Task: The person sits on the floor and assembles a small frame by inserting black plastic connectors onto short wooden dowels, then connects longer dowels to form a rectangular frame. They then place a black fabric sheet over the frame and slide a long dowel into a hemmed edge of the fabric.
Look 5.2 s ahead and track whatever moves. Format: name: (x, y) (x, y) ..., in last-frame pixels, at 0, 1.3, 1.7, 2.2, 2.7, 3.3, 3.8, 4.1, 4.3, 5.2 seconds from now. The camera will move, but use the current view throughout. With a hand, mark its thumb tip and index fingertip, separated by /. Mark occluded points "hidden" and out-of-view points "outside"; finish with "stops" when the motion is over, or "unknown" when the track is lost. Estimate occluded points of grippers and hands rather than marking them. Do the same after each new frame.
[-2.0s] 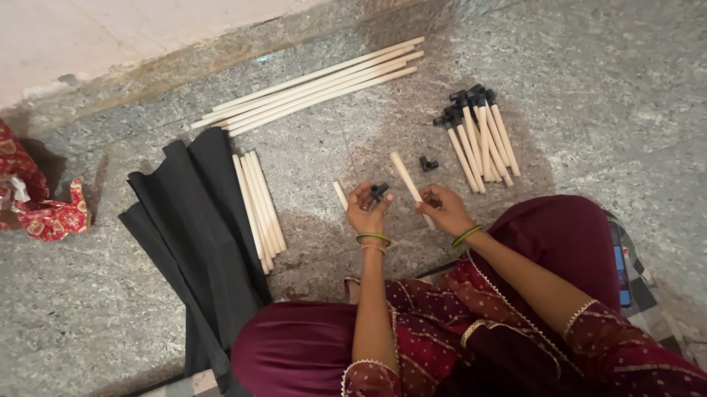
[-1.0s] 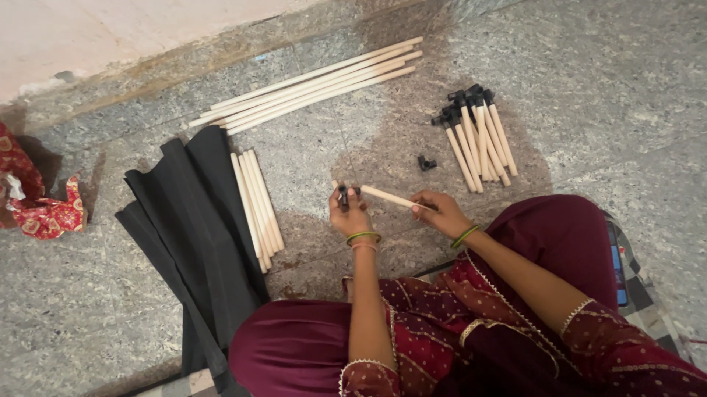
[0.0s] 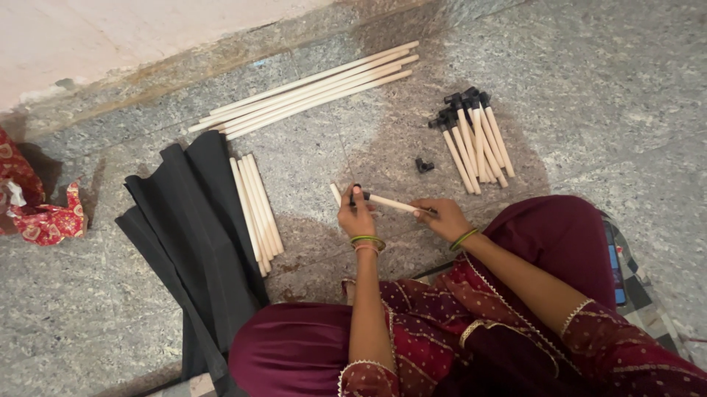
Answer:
short wooden dowel: (401, 206) (396, 215) (397, 215) (397, 219) (395, 213) (395, 219) (394, 222) (394, 215) (393, 212) (393, 219)
black plastic connector: (359, 195) (354, 208) (359, 205) (361, 204) (360, 203) (359, 211) (360, 210) (359, 207) (357, 205) (358, 215)
left hand: (357, 188)/(354, 183) (350, 196)/(355, 191) (348, 192)/(361, 190) (352, 191)/(365, 190) (350, 191)/(359, 186) (347, 193)/(361, 207) (350, 189)/(363, 209) (346, 190)/(361, 200) (340, 196)/(356, 197) (348, 193)/(364, 208)
right hand: (414, 214)/(411, 205) (405, 221)/(402, 213) (404, 219)/(401, 212) (407, 223)/(403, 224) (405, 217)/(405, 216) (405, 225)/(402, 218) (405, 227)/(399, 232) (404, 220)/(402, 218) (403, 218)/(400, 209) (403, 224)/(397, 214)

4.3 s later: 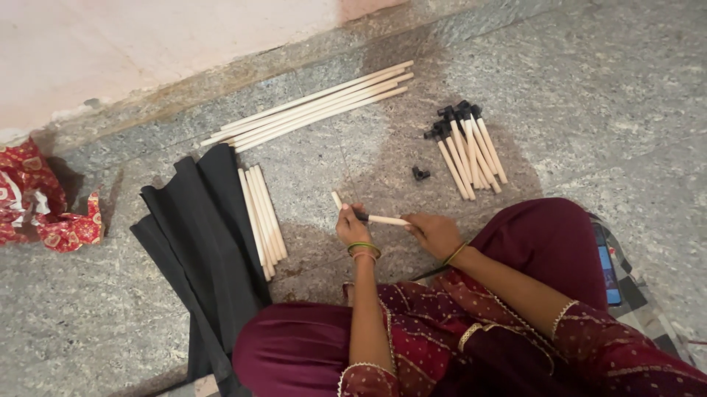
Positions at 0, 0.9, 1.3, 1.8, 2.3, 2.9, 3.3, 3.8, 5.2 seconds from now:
short wooden dowel: (395, 222) (395, 228) (397, 233) (394, 229) (395, 231) (397, 236) (396, 239) (397, 229) (398, 232)
left hand: (344, 206)/(359, 207) (352, 203)/(367, 218) (352, 200)/(368, 218) (346, 203)/(363, 215) (344, 204)/(362, 217) (351, 201)/(367, 218) (355, 199)/(369, 219) (349, 205)/(360, 205) (353, 201)/(369, 213)
right hand: (406, 227)/(403, 218) (405, 233)/(400, 223) (407, 237)/(401, 230) (404, 234)/(400, 231) (404, 236)/(398, 225) (404, 241)/(398, 234) (405, 244)/(398, 247) (403, 234)/(399, 227) (406, 234)/(401, 228)

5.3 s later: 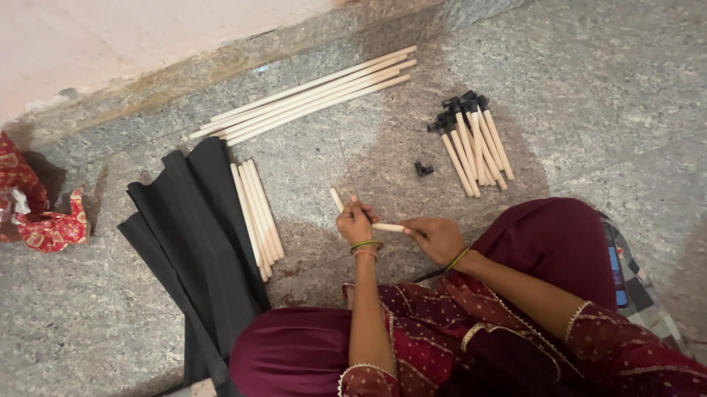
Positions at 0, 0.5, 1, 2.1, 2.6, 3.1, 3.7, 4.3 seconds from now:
short wooden dowel: (397, 228) (400, 231) (396, 231) (448, 143) (451, 154) (451, 168) (470, 173) (480, 174)
black plastic connector: (365, 222) (369, 219) (361, 221) (480, 112) (483, 121) (479, 131) stops
short wooden dowel: (337, 200) (337, 200) (337, 200) (343, 213) stops
left hand: (353, 196)/(368, 209) (361, 196)/(373, 210) (344, 198)/(351, 203) (353, 222)/(343, 216) (358, 224)/(349, 217) stops
right hand: (405, 232)/(400, 224) (404, 230)/(400, 233) (400, 238)/(396, 235) (492, 147)/(481, 133) (478, 162)/(475, 143) (459, 177)/(443, 158) (461, 173)/(476, 143) (479, 164)/(488, 137)

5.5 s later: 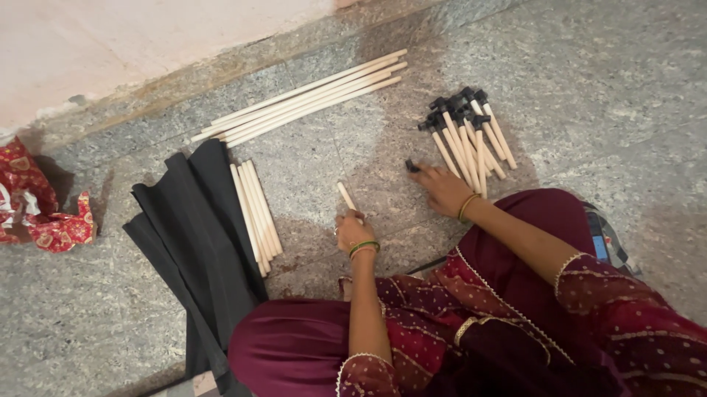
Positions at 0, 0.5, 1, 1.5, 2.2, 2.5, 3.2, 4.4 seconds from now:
short wooden dowel: (351, 206) (353, 207) (356, 205) (359, 199) (360, 203) (372, 200) (390, 189) (403, 202)
black plastic connector: (412, 167) (409, 179) (402, 195) (391, 201) (352, 204) (352, 204) (351, 201) (353, 191)
left hand: (363, 223)/(361, 217) (366, 224)/(364, 219) (369, 223)/(366, 217) (381, 197)/(378, 198) (342, 197)/(348, 200) (342, 198)/(348, 201) (339, 197)/(344, 196) (347, 195)/(339, 185)
right hand: (432, 196)/(412, 174) (423, 201)/(412, 184) (423, 209)/(402, 194) (411, 225)/(388, 203) (399, 253)/(374, 230) (397, 249)/(379, 229) (412, 212)/(409, 197) (413, 216)/(415, 215)

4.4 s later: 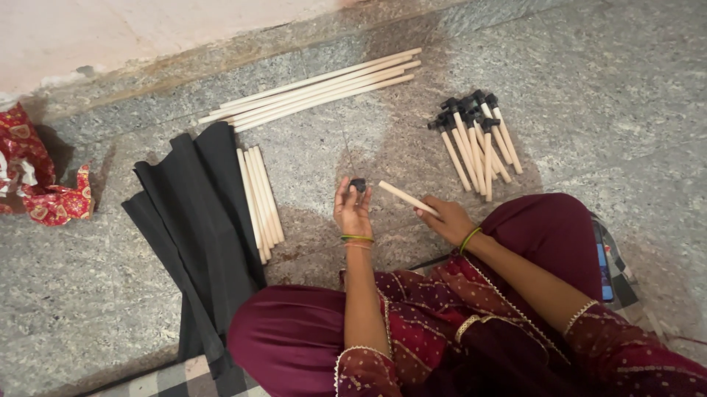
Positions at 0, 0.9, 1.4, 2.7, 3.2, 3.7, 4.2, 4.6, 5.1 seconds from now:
short wooden dowel: (409, 198) (405, 200) (402, 206) (402, 214) (404, 217) (402, 214) (401, 221) (399, 228) (401, 212)
black plastic connector: (358, 185) (367, 187) (366, 185) (368, 204) (374, 207) (370, 209) (368, 214) (371, 213) (366, 206)
left hand: (353, 189)/(346, 178) (365, 190)/(373, 179) (362, 187)/(363, 175) (356, 184)/(364, 181) (364, 187)/(379, 191) (360, 195)/(372, 195) (353, 191)/(366, 206) (363, 189)/(373, 207) (352, 201)/(359, 197)
right hand: (418, 213)/(420, 213) (417, 211)/(416, 210) (416, 216)/(414, 213) (413, 221)/(411, 213) (412, 224)/(412, 225) (413, 217)/(411, 211) (410, 226)/(407, 218) (410, 230)/(403, 235) (411, 220)/(406, 211)

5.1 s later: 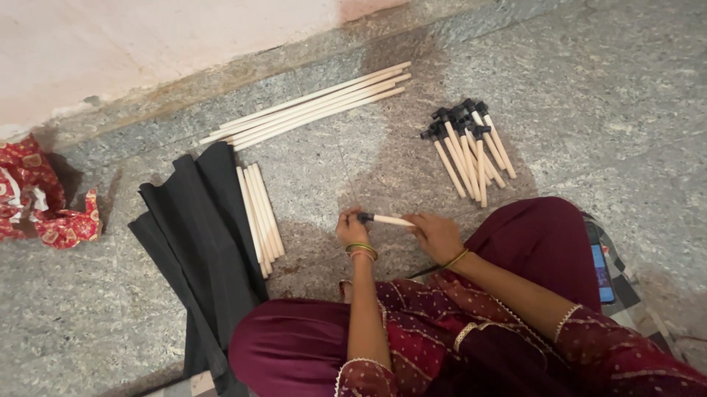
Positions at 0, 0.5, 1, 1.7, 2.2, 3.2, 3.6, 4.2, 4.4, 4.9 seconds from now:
short wooden dowel: (399, 222) (394, 235) (399, 241) (397, 232) (400, 236) (401, 242) (402, 219) (465, 141) (493, 134) (485, 141)
black plastic connector: (365, 217) (362, 231) (367, 229) (368, 228) (373, 227) (375, 226) (374, 197) (441, 115) (476, 107) (477, 107)
left hand: (351, 212)/(358, 209) (345, 206)/(357, 220) (353, 201)/(363, 220) (356, 211)/(363, 207) (359, 201)/(374, 217) (365, 200)/(375, 219) (354, 204)/(358, 204) (359, 218)/(354, 209) (366, 222)/(360, 212) (374, 225)/(367, 215)
right hand: (409, 230)/(404, 220) (400, 241)/(397, 231) (406, 244)/(401, 247) (408, 239)/(401, 227) (406, 239)/(402, 232) (408, 241)/(401, 255) (407, 229)/(399, 233) (467, 157)/(470, 140) (490, 144)/(499, 126) (486, 150)/(494, 133)

